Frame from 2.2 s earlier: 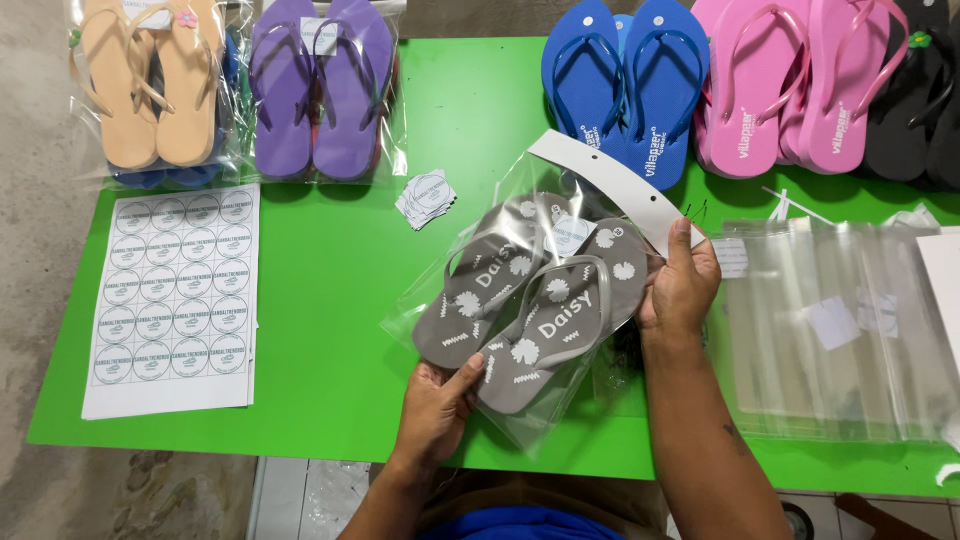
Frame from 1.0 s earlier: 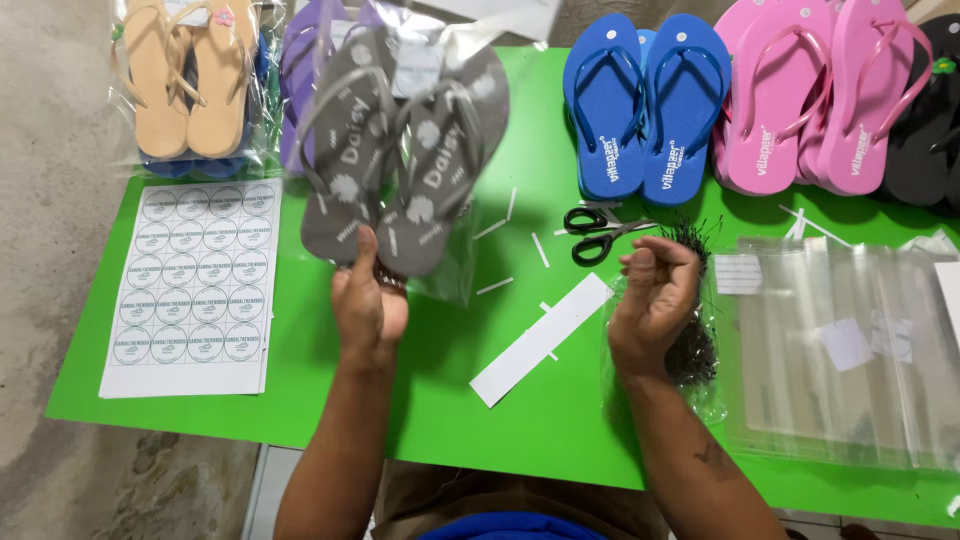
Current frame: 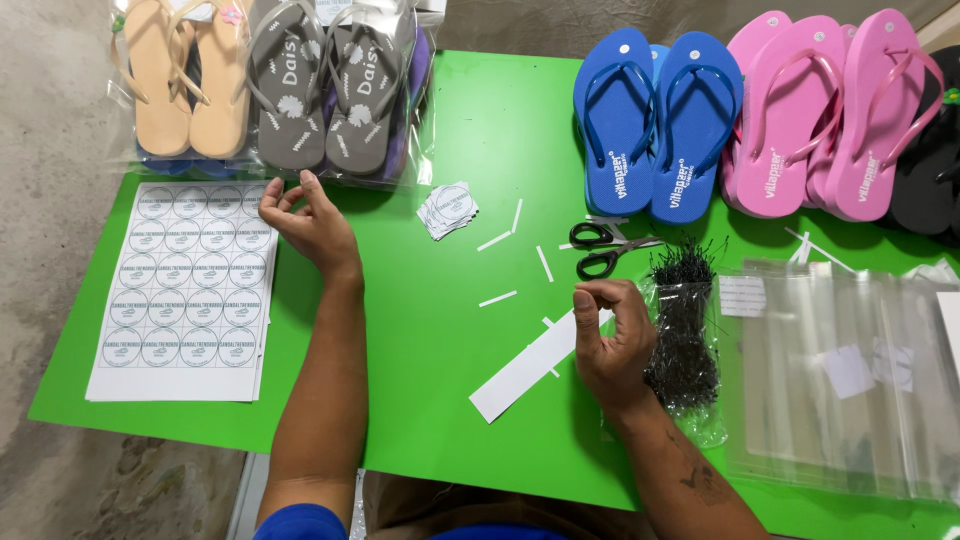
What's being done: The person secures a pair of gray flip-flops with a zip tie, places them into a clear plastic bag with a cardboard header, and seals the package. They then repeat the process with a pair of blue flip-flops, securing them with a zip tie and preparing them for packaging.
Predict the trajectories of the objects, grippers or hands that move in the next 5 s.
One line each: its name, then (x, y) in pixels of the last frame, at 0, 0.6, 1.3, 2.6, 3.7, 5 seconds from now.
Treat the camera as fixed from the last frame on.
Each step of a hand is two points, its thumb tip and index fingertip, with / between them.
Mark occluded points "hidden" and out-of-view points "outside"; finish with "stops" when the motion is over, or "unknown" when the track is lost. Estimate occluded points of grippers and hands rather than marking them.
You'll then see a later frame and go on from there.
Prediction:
left hand: (307, 176)/(281, 183) (293, 165)/(286, 172) (271, 154)/(275, 175) (309, 164)/(325, 190) (549, 263)/(527, 199) (540, 245)/(533, 244)
right hand: (579, 293)/(583, 292) (557, 303)/(561, 304) (549, 304)/(553, 306) (548, 305)/(552, 311) (552, 302)/(556, 307) (561, 301)/(566, 307)

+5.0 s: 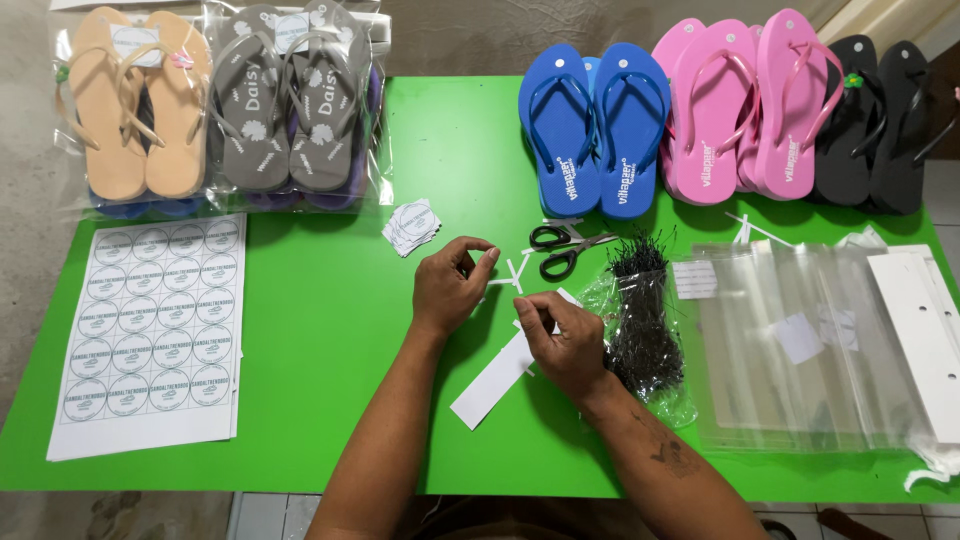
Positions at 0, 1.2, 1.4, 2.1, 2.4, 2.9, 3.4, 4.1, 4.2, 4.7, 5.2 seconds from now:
left hand: (494, 253)/(488, 253) (489, 244)/(484, 249) (490, 244)/(483, 250) (493, 248)/(487, 253) (490, 247)/(484, 252) (497, 243)/(480, 260) (499, 240)/(480, 262) (492, 234)/(476, 258) (490, 233)/(475, 257) (491, 240)/(476, 260) (520, 210)/(499, 212)
right hand: (518, 302)/(524, 308) (513, 306)/(517, 311) (513, 305)/(517, 310) (507, 307)/(512, 312) (506, 308)/(513, 311) (479, 340)/(489, 309) (486, 325)/(499, 317) (488, 317)/(500, 316) (493, 315)/(505, 314) (529, 297)/(538, 300) (645, 238)/(650, 246)

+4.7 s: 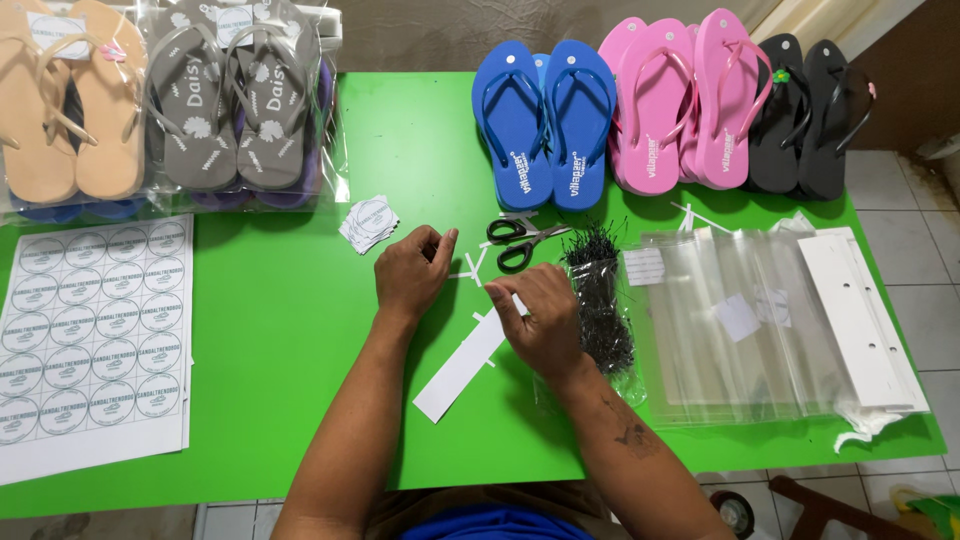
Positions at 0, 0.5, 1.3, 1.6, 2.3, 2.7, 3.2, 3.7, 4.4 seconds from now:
dark blue flip-flop: (511, 125) (511, 125) (460, 116) (344, 295) (397, 230) (396, 230) (394, 230) (422, 214) (409, 226)
dark blue flip-flop: (579, 125) (579, 125) (579, 125) (579, 125) (579, 125) (577, 123) (534, 148) (503, 191) (442, 217)
left hand: (452, 232)/(438, 253) (480, 202)/(459, 204) (478, 227)/(404, 164) (394, 376)/(309, 333) (438, 287)/(349, 251) (443, 288)/(351, 250) (428, 269)/(344, 240) (436, 285)/(374, 222) (424, 294)/(417, 228)
right hand: (487, 286)/(497, 290) (598, 225)/(603, 234) (603, 218)/(608, 227) (597, 218)/(606, 222) (573, 197)/(615, 177) (544, 184)/(613, 148) (578, 203)/(527, 201) (571, 242)/(503, 233) (453, 290)/(471, 241)

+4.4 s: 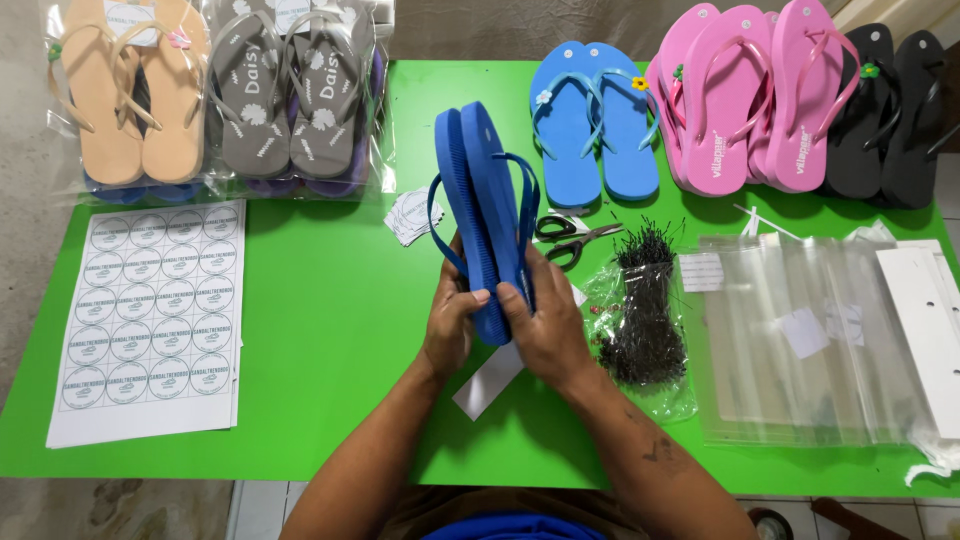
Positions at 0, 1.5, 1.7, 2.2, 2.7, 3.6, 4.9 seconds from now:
dark blue flip-flop: (462, 222) (479, 217) (473, 222) (437, 220) (461, 225) (442, 218) (435, 241)
dark blue flip-flop: (497, 214) (515, 217) (503, 219) (471, 221) (490, 228) (541, 219) (531, 220)
left hand: (476, 290)/(470, 225) (520, 306)/(462, 232) (507, 303)/(457, 228) (417, 271)/(490, 252) (462, 294)/(469, 230) (485, 297)/(413, 219) (445, 265)/(379, 236)
right hand: (505, 288)/(523, 240) (535, 287)/(502, 268) (526, 294)/(501, 262) (530, 292)/(523, 254) (493, 318)/(513, 250) (512, 306)/(549, 233) (552, 268)/(560, 232)

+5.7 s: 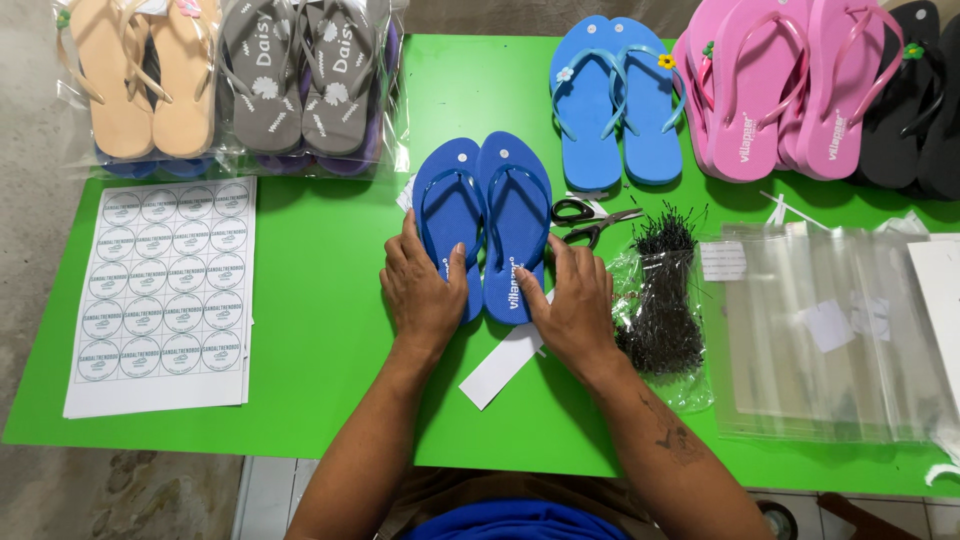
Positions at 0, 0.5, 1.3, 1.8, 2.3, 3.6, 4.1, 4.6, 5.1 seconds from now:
dark blue flip-flop: (449, 226) (454, 232) (448, 225) (454, 235) (461, 242) stops
dark blue flip-flop: (513, 225) (520, 230) (526, 218) (521, 230) (528, 238) stops
left hand: (461, 252)/(405, 212) (467, 253)/(403, 210) (459, 254)/(430, 217) (438, 249)/(434, 225) (438, 247)/(433, 223) (643, 376)/(672, 353) (659, 425)/(682, 356) (660, 431)/(683, 357) (663, 437)/(687, 358)
right hand: (519, 275)/(551, 234) (521, 273)/(551, 229) (526, 263)/(556, 218) (533, 267)/(542, 227) (532, 272)/(539, 235) (731, 218)/(726, 206) (770, 217)/(729, 221) (781, 213)/(748, 202) (756, 210)/(730, 189)

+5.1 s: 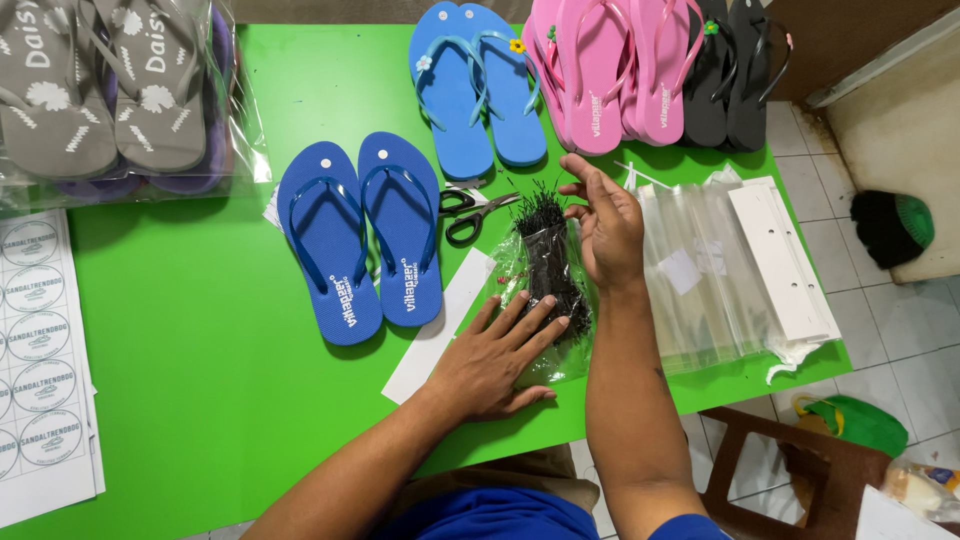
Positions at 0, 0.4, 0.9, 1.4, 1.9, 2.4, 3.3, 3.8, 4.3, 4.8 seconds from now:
thin black zip tie: hidden hidden (571, 179) (581, 173) (667, 177) (496, 221) (420, 239) (417, 232) (424, 224) (497, 196)
left hand: (553, 396)/(561, 318) (552, 396)/(559, 320) (559, 389)/(565, 312) (571, 376)/(568, 300) (567, 375)/(567, 301) (486, 278)/(475, 243) (373, 222)/(384, 217) (370, 224)/(375, 216) (360, 218)/(370, 218) (320, 211)/(314, 203)
right hand: (596, 174)/(572, 157) (633, 174)/(606, 142) (599, 180)/(601, 165) (604, 178)/(613, 161) (700, 187)/(712, 176) (532, 220)/(520, 206) (475, 244)/(457, 229) (481, 235)/(466, 211) (492, 221)/(489, 218) (496, 196)/(497, 195)

